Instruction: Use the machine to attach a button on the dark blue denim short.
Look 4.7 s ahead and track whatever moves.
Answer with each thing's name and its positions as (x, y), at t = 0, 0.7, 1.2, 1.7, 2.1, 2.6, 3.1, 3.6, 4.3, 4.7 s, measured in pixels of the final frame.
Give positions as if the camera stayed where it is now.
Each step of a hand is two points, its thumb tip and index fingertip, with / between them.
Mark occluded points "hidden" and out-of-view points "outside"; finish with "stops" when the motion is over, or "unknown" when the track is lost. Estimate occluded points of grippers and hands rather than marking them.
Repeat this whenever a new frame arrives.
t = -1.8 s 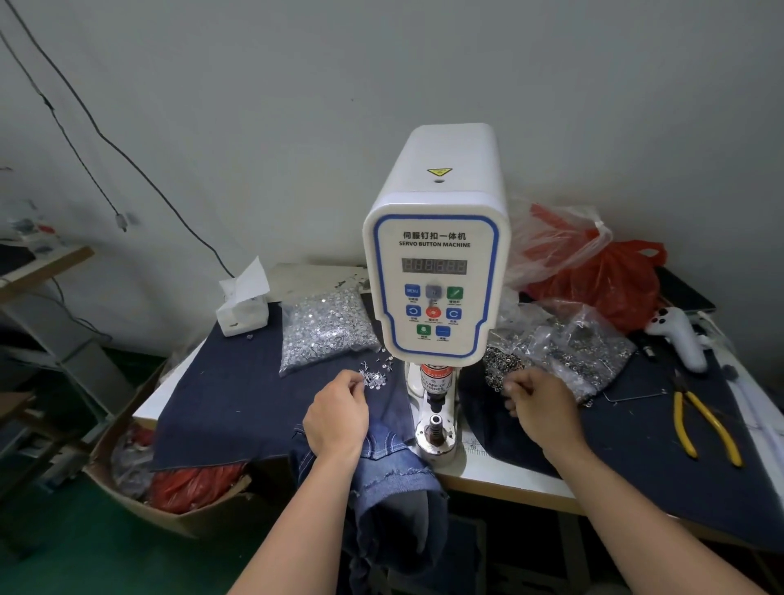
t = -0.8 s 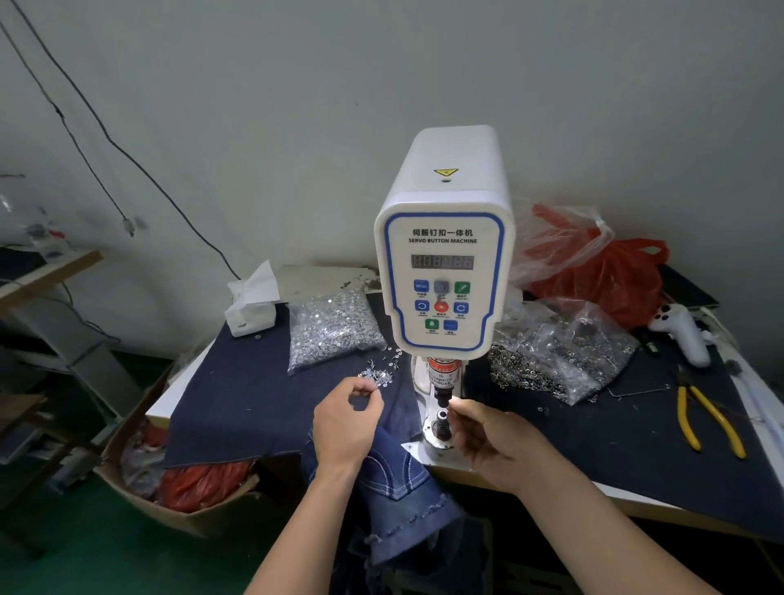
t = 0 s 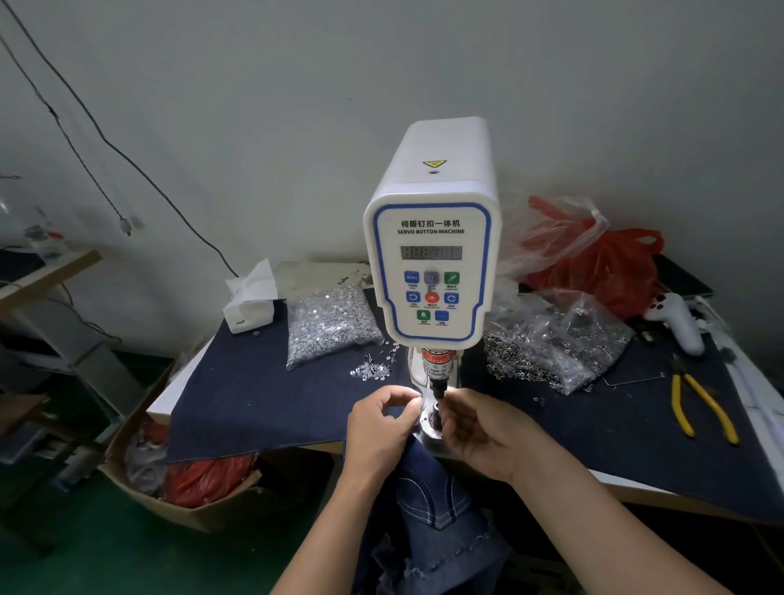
dark blue denim shorts: (429, 521) (429, 521) (429, 521) (423, 537) (427, 539) (448, 532) (453, 511) (462, 502) stops
left hand: (419, 400)/(421, 402) (438, 399)/(436, 402) (438, 402)/(435, 403) (404, 395)/(411, 400) (425, 414)/(437, 418) (420, 435)/(414, 463) (413, 403)/(403, 433) (417, 398)/(397, 423) stops
right hand: (438, 394)/(436, 403) (504, 395)/(484, 402) (506, 393)/(484, 401) (432, 476)/(419, 462) (436, 481)/(444, 480) (454, 461)/(460, 462) (462, 412)/(474, 435) (466, 405)/(472, 419) stops

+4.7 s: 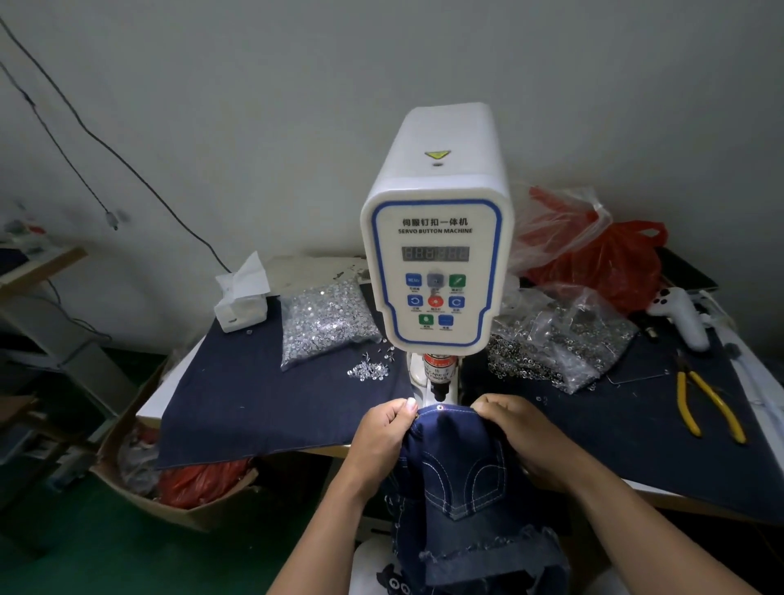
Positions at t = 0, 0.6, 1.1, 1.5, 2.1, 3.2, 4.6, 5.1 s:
dark blue denim shorts: (468, 503) (442, 515) (360, 489) (371, 474) stops
left hand: (417, 400)/(402, 429) (408, 427)/(408, 449) (349, 373)/(355, 375) (349, 370)/(350, 369) (349, 371)/(353, 373) (344, 372)/(354, 366) (430, 400)/(433, 402) (439, 405)/(439, 407)
right hand: (473, 406)/(477, 424) (494, 379)/(484, 395) (554, 362)/(542, 367) (541, 360)/(541, 372) (526, 375)/(519, 367) (473, 408)/(469, 405) (469, 399)/(451, 403) (498, 409)/(479, 413)

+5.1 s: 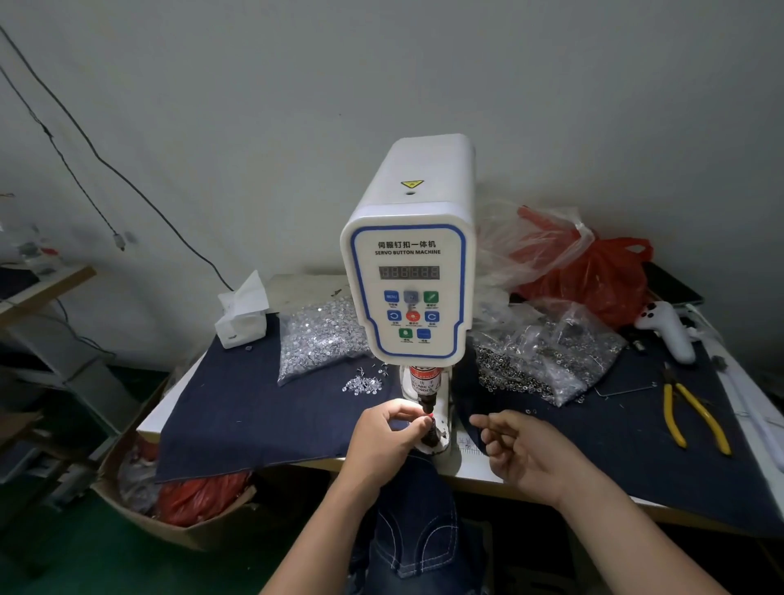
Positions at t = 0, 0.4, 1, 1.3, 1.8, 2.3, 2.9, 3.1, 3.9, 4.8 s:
dark blue denim shorts: (414, 530) (414, 530) (417, 541) (426, 545) (470, 548) (442, 532) (432, 507) (437, 508) (434, 513) (433, 517)
left hand: (427, 418)/(427, 419) (422, 412)/(423, 406) (379, 411)/(410, 424) (391, 416)/(411, 433) (431, 463)/(422, 470) (421, 465)/(413, 483) (405, 412)/(397, 434) (405, 413)/(396, 434) stops
right hand: (486, 421)/(467, 425) (484, 415)/(467, 423) (422, 485)/(422, 478) (431, 487)/(436, 482) (433, 456)/(434, 459) (452, 455)/(459, 460) (448, 423)/(460, 434) (448, 423)/(462, 433) (451, 418)/(444, 438) (450, 424)/(440, 440)

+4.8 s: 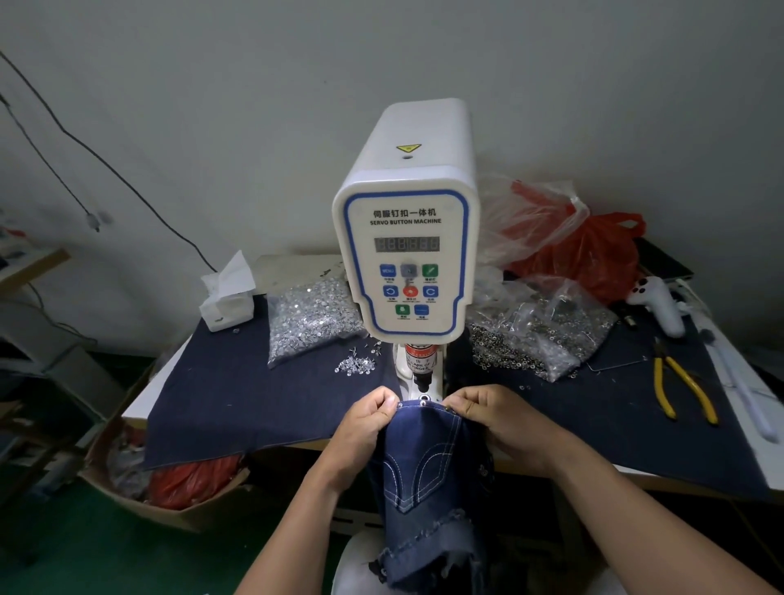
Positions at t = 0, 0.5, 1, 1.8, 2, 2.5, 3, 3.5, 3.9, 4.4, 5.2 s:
dark blue denim shorts: (429, 493) (401, 529) (400, 552) (425, 568) (426, 576) (434, 582) (425, 588) outside (394, 535) (350, 483) (350, 483)
left hand: (397, 397)/(388, 419) (350, 431)/(364, 437) (359, 451)/(370, 443) (401, 445)/(413, 451) (396, 461)/(387, 447) (376, 476)/(358, 457) (375, 484)/(354, 460) (410, 454)/(424, 453) (378, 399)/(395, 427) (339, 357)/(333, 363) (336, 369)/(340, 368)
right hand: (446, 403)/(436, 418) (451, 425)/(457, 429) (428, 500)/(449, 484) (450, 441)/(447, 454) (450, 457)/(450, 474) (438, 486)/(478, 497) (429, 491)/(422, 488) (440, 459)/(444, 465) (504, 361)/(504, 367) (520, 366)/(521, 361) (496, 357)/(498, 358)

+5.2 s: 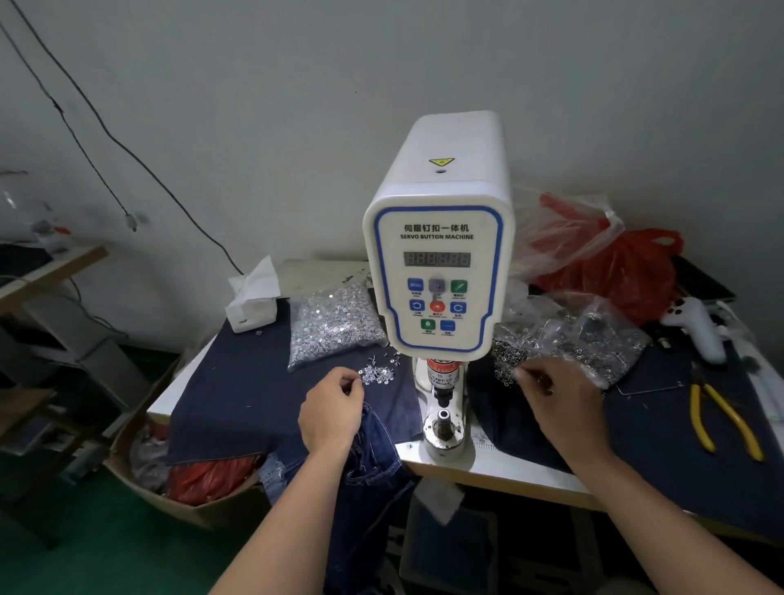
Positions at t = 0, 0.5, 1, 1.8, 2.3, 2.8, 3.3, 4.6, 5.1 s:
dark blue denim shorts: (358, 497) (358, 497) (358, 497) (358, 497) (358, 497) (436, 574) (480, 585) (467, 516) (451, 485)
small silver button: (517, 371) (449, 403) (447, 404) hidden hidden hidden hidden hidden hidden
left hand: (355, 377)/(359, 376) (369, 394)/(373, 394) (408, 409)/(413, 413) (445, 410)/(444, 415) (446, 411)/(442, 412) (414, 404)/(417, 406) (438, 466)/(458, 462) (431, 412)/(446, 405) (420, 398)/(424, 403)
right hand: (520, 374)/(522, 376) (444, 410)/(447, 419) (443, 411)/(443, 420) (512, 404)/(496, 413) (513, 404)/(495, 417) (456, 496)/(480, 491) (472, 514)/(484, 515) (471, 427)/(474, 444) (463, 410)/(467, 429)

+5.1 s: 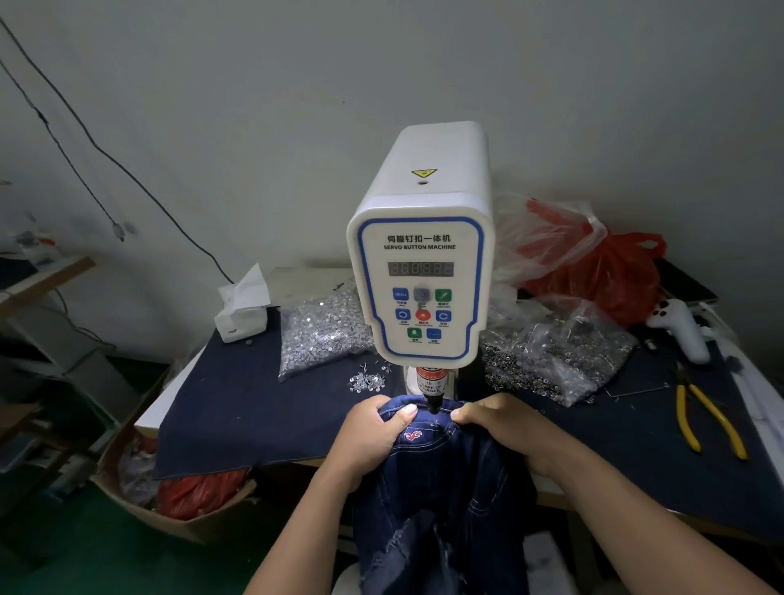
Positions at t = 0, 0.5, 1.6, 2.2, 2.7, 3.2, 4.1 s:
dark blue denim shorts: (441, 493) (445, 499) (448, 509) (446, 512) (446, 510) (448, 508) (371, 503)
left hand: (412, 405)/(415, 410) (404, 401)/(407, 406) (401, 414)/(403, 417) (402, 417)/(405, 417) (403, 417)/(404, 416) (403, 417)/(407, 417) (351, 389)/(344, 392)
right hand: (454, 416)/(459, 435) (453, 409)/(456, 430) (455, 416)/(454, 432) (455, 416)/(453, 431) (455, 417)/(453, 432) (459, 419)/(452, 433) (547, 381)/(546, 396)

